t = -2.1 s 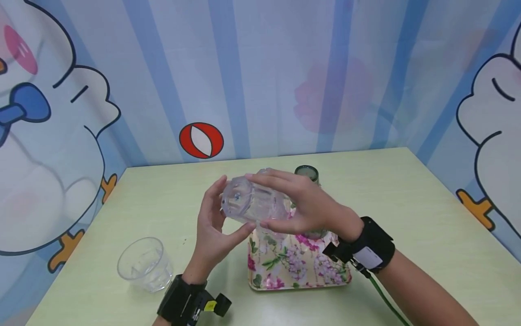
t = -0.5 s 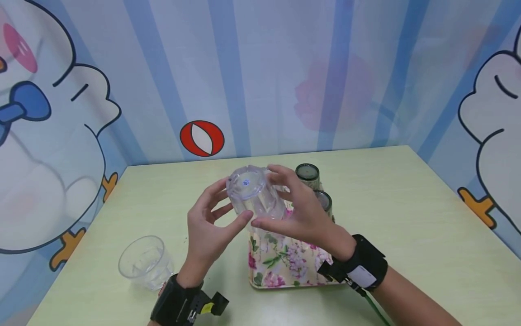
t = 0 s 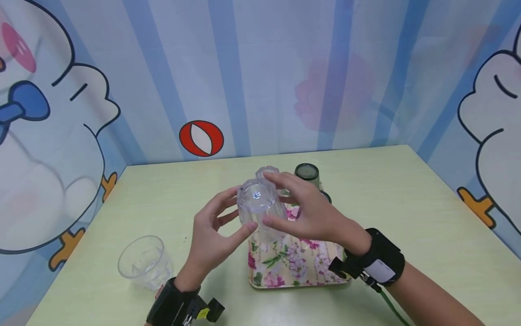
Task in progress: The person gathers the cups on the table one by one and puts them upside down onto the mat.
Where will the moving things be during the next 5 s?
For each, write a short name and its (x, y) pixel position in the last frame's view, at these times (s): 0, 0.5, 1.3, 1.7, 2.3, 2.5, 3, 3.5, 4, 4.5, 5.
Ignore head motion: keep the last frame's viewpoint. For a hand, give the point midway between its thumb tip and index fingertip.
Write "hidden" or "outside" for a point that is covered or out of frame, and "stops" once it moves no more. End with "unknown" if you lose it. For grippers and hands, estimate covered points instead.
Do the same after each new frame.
clear faceted glass cup: (261, 208) (267, 227) (273, 240) (274, 246) (274, 250) (274, 251) stops
left hand: (248, 202) (256, 216) (263, 230) (265, 233) (265, 236) (266, 237) (266, 241) stops
right hand: (263, 194) (268, 212) (273, 226) (274, 230) (274, 236) stops

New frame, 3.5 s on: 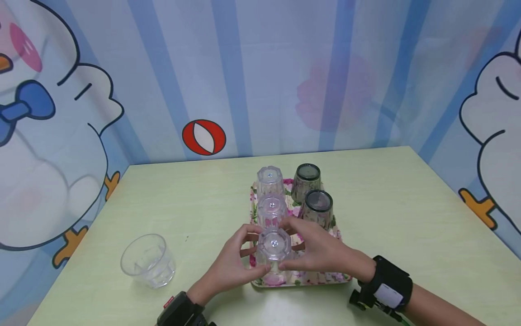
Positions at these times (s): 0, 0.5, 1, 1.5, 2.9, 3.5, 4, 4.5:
clear faceted glass cup: (275, 253) (275, 253) (274, 253) (274, 253) (264, 254) stops
left hand: (267, 242) (267, 242) (267, 243) (265, 242) (191, 231) (169, 237) (149, 239) (139, 244)
right hand: (274, 241) (274, 241) (274, 241) (273, 239) (214, 225) (184, 237) (175, 242) (167, 245)

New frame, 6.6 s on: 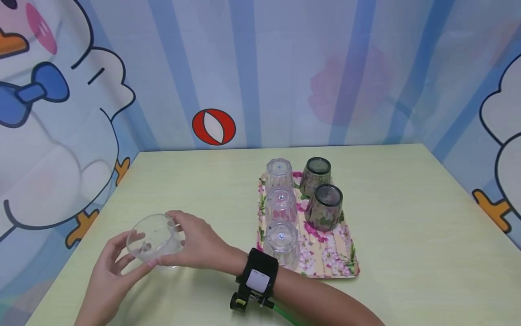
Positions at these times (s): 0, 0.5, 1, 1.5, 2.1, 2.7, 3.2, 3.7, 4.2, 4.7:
wide clear glass cup: (155, 241) (160, 234) (169, 225) (185, 213) (200, 206) (216, 201) (230, 200) (247, 195) (262, 189) (274, 186)
left hand: (155, 236) (161, 229) (169, 219) (183, 210) (196, 204) (212, 199) (224, 196) (239, 193) (252, 187) (263, 186)
right hand: (167, 231) (173, 226) (182, 216) (196, 206) (210, 200) (226, 194) (238, 191) (253, 188) (265, 183) (275, 181)

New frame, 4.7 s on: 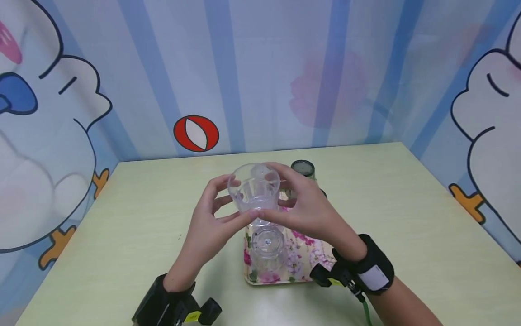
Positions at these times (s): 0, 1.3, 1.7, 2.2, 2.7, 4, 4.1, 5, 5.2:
wide clear glass cup: (255, 193) (254, 190) (254, 189) (258, 186) (257, 182) (250, 185) (249, 185) (253, 190) (253, 191)
left hand: (247, 192) (251, 197) (249, 195) (246, 191) (242, 185) (230, 182) stops
right hand: (258, 186) (260, 185) (261, 184) (267, 181) (270, 178) (268, 190) (267, 191) (262, 199) (262, 201)

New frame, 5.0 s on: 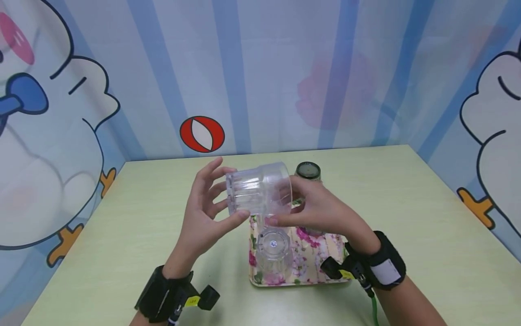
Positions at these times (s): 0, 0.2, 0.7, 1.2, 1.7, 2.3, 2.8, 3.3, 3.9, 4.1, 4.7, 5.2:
wide clear glass cup: (260, 191) (260, 192) (260, 195) (260, 196) (263, 202) (264, 205) (262, 204) (263, 197) (263, 196) (263, 196) (262, 198) (264, 201)
left hand: (236, 183) (236, 184) (237, 185) (240, 186) (252, 192) (255, 194) (254, 193) (247, 188) (248, 195) stops
right hand: (269, 201) (268, 203) (266, 208) (273, 189) (266, 197) (264, 205) (264, 203) (266, 196) (265, 193) (264, 194) (267, 194) (268, 193)

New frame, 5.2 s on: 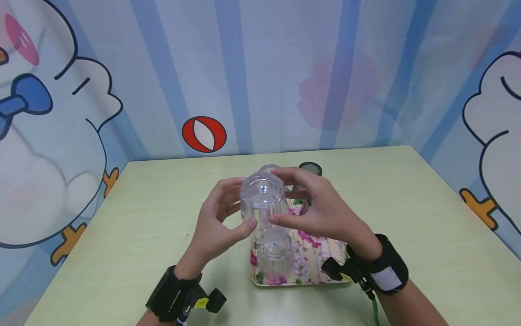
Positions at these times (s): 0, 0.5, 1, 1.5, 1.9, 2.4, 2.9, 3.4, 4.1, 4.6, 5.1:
wide clear glass cup: (265, 201) (266, 199) (266, 198) (268, 199) (283, 201) (304, 207) (319, 216) (326, 227) (326, 233) (327, 239) (328, 242)
left hand: (250, 197) (252, 194) (254, 193) (256, 194) (270, 195) (290, 202) (305, 208) (313, 217) (316, 221) (318, 228) (318, 230)
right hand: (269, 193) (270, 192) (270, 190) (271, 191) (286, 191) (306, 197) (320, 206) (327, 214) (327, 220) (328, 227) (328, 230)

